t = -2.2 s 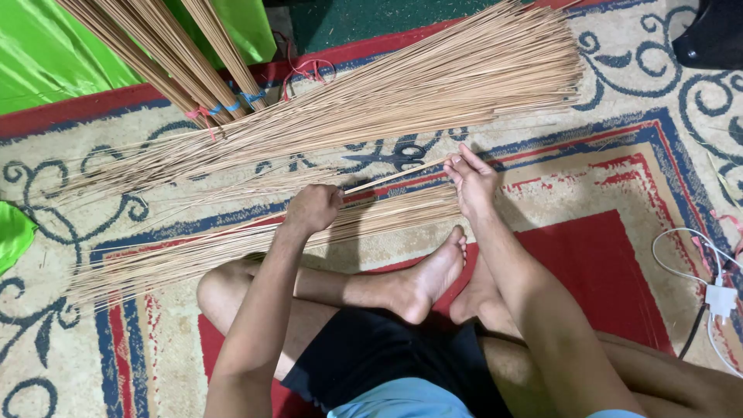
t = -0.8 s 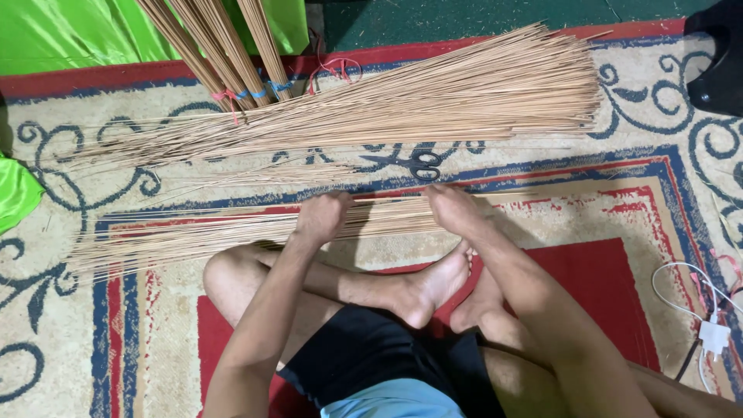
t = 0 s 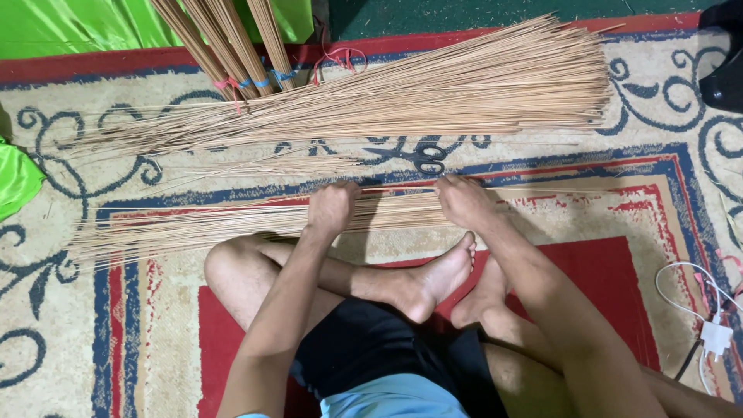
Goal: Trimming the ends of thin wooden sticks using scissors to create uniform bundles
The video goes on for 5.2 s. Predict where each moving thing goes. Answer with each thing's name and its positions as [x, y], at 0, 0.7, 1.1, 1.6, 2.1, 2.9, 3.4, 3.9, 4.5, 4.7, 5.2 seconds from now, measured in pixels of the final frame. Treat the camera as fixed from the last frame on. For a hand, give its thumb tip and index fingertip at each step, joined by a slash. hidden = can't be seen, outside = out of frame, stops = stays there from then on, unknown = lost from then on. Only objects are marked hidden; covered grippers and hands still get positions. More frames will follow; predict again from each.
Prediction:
black-handled scissors: [416, 158] [416, 158] [416, 158] [416, 158] [416, 158] [416, 158] [416, 158] [416, 158] [399, 164] [376, 162] [349, 162]
thin wooden stick: [395, 189] [398, 188] [406, 192] [419, 186] [458, 183] [431, 196] [416, 202] [410, 208] [409, 214] [409, 215] [400, 217]
left hand: [354, 197]/[354, 198] [367, 195]/[365, 198] [372, 197]/[374, 196] [352, 188]/[351, 190] [323, 180]/[300, 171] [314, 176]/[315, 163] [316, 180]/[318, 171] [314, 180]/[314, 169] [321, 178]/[323, 169] stops
right hand: [440, 196]/[438, 192] [417, 195]/[416, 194] [413, 196]/[413, 195] [406, 189]/[403, 189] [415, 175]/[412, 177] [400, 191]/[394, 195] [392, 197]/[385, 202] [406, 182]/[403, 182] [416, 178]/[424, 166] [387, 180]/[400, 165] [363, 170]/[374, 158]

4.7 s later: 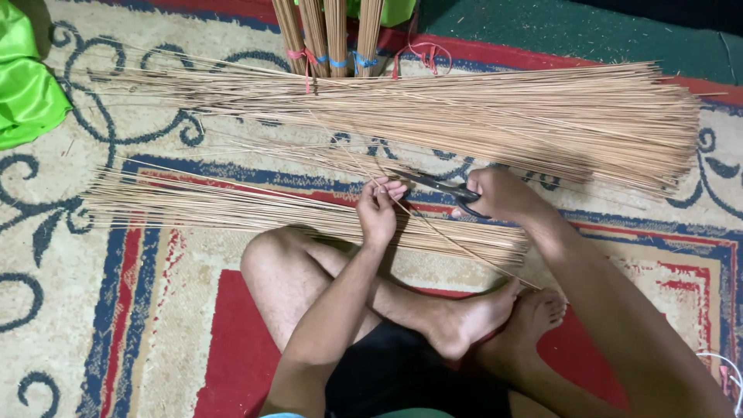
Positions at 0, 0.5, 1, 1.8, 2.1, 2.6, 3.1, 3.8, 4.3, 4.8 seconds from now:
black-handled scissors: [450, 189] [420, 180] [411, 179] [413, 188] [402, 184] [475, 179] [469, 181] stops
thin wooden stick: [467, 251] [460, 253] [462, 255] [475, 260] [492, 270] [520, 280] [530, 286] [561, 257] [536, 246] [459, 228]
left hand: [379, 188]/[384, 178] [382, 190]/[387, 181] [384, 190]/[391, 181] [392, 194]/[397, 193] [390, 199]/[396, 194] [385, 200]/[391, 192] [380, 202]/[384, 196] [358, 171]/[313, 157] [413, 217]/[415, 217] [434, 229]/[438, 227]
right hand: [461, 213]/[477, 200] [436, 196]/[448, 184] [415, 202]/[437, 176] [429, 194]/[433, 184] [425, 186]/[428, 175] [491, 202]/[497, 188] [488, 194]/[489, 192] [473, 222]/[467, 225] [479, 240]/[468, 232] [467, 240]/[460, 234]

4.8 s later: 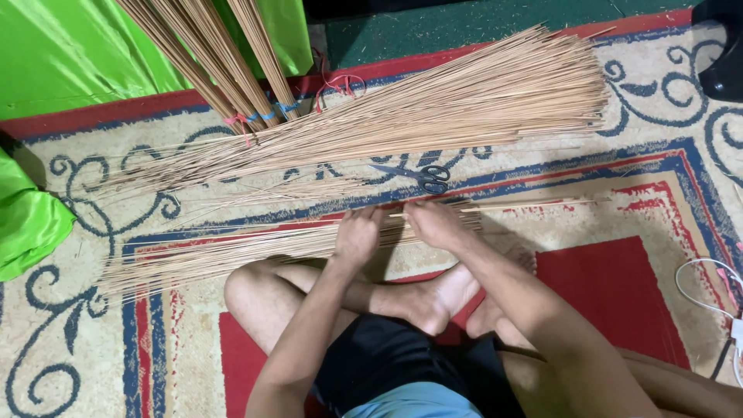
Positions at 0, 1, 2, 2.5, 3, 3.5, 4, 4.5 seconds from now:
thin wooden stick: [401, 215] [378, 219] hidden hidden hidden hidden hidden hidden
left hand: [378, 222]/[381, 219] [367, 225]/[364, 227] [384, 235]/[380, 235] [381, 233]/[376, 231] [364, 237]/[360, 230] [363, 236]/[361, 234] [363, 227]/[361, 225] [338, 172]/[339, 171]
right hand: [410, 223]/[406, 220] [455, 215]/[453, 216] [475, 218]/[474, 210] [487, 214]/[485, 208] [482, 225]/[482, 220] [481, 216]/[481, 211] [482, 200]/[479, 196] [393, 170]/[393, 165]

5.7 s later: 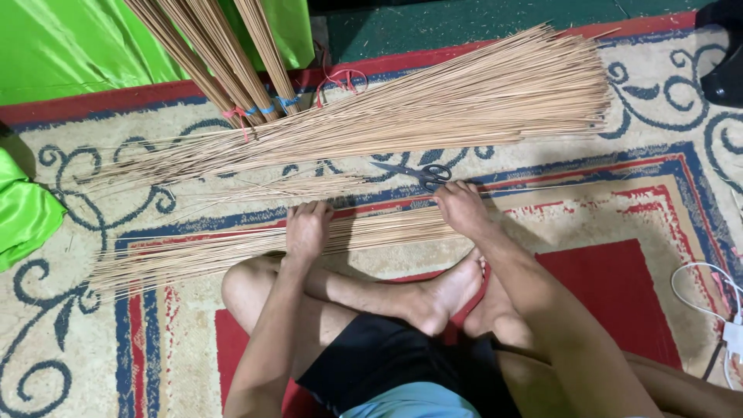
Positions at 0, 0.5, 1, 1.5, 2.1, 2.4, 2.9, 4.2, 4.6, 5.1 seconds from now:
thin wooden stick: [377, 204] [314, 222] [303, 227] [301, 226] [304, 226] hidden hidden hidden hidden hidden
left hand: [333, 215]/[327, 213] [365, 216]/[364, 215] [376, 221]/[374, 218] [373, 218]/[370, 216] [368, 217]/[365, 217] [363, 222]/[363, 220] [361, 222]/[356, 220] [327, 165]/[325, 163] [328, 164]/[328, 163] [326, 159]/[328, 155]
right hand: [436, 202]/[440, 200] [421, 211]/[421, 209] [405, 219]/[407, 217] [450, 209]/[448, 207] [473, 203]/[472, 198] [478, 203]/[475, 200] [485, 212]/[479, 204] [374, 168]/[372, 160] [372, 170]/[370, 162] [371, 164]/[369, 154]

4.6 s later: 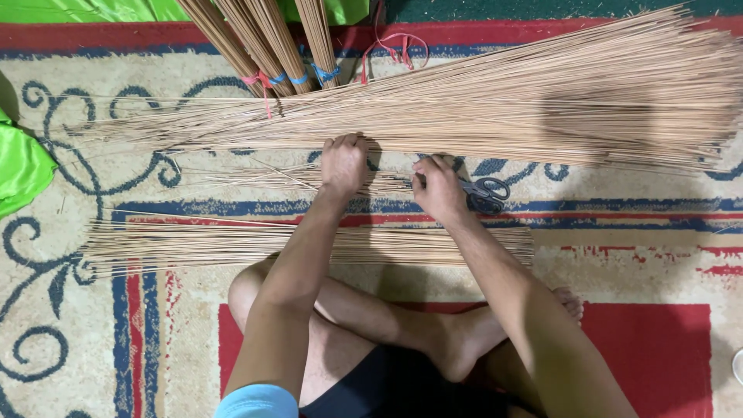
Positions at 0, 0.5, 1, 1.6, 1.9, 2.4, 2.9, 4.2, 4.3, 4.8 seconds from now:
thin wooden stick: hidden [391, 157] [405, 217] [335, 249] [321, 249] [317, 246] hidden hidden hidden hidden
left hand: [360, 156]/[361, 155] [361, 159]/[364, 153] [371, 224]/[370, 218] [441, 258]/[440, 258] [410, 247]/[408, 246] [403, 255]/[403, 253] [396, 252]/[398, 247] stops
right hand: [414, 180]/[414, 170] [416, 179]/[417, 168] [438, 221]/[437, 215] [455, 258]/[456, 252] [508, 260]/[507, 256] [526, 252]/[522, 245] [526, 256]/[522, 250] [546, 269]/[539, 253] [542, 269]/[539, 249] [545, 270]/[549, 245]

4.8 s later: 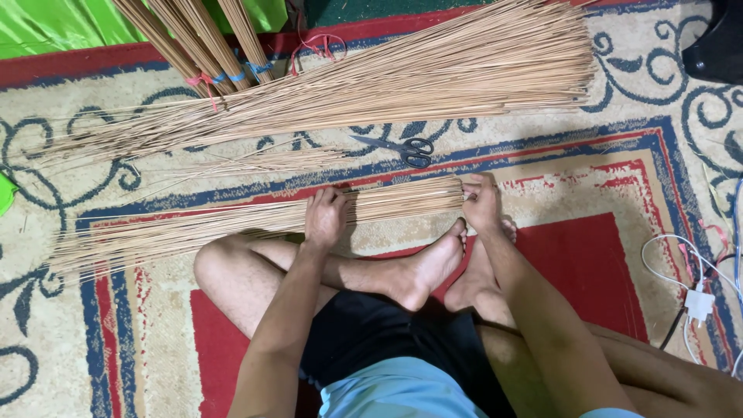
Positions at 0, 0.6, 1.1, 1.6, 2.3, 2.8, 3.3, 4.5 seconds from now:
thin wooden stick: hidden hidden hidden hidden hidden hidden [316, 121] [314, 136]
left hand: [348, 205]/[346, 203] [348, 205]/[346, 203] [347, 205]/[346, 202] [346, 203]/[345, 202] [344, 203]/[344, 202] [324, 177]/[323, 175] [271, 129]/[269, 125] [308, 147]/[312, 144]
right hand: [472, 195]/[470, 174] [473, 195]/[474, 174] [478, 197]/[481, 176] [473, 199]/[480, 184] [475, 187]/[476, 173] [429, 153]/[426, 140] [353, 130]/[345, 116] [325, 142]/[323, 137]

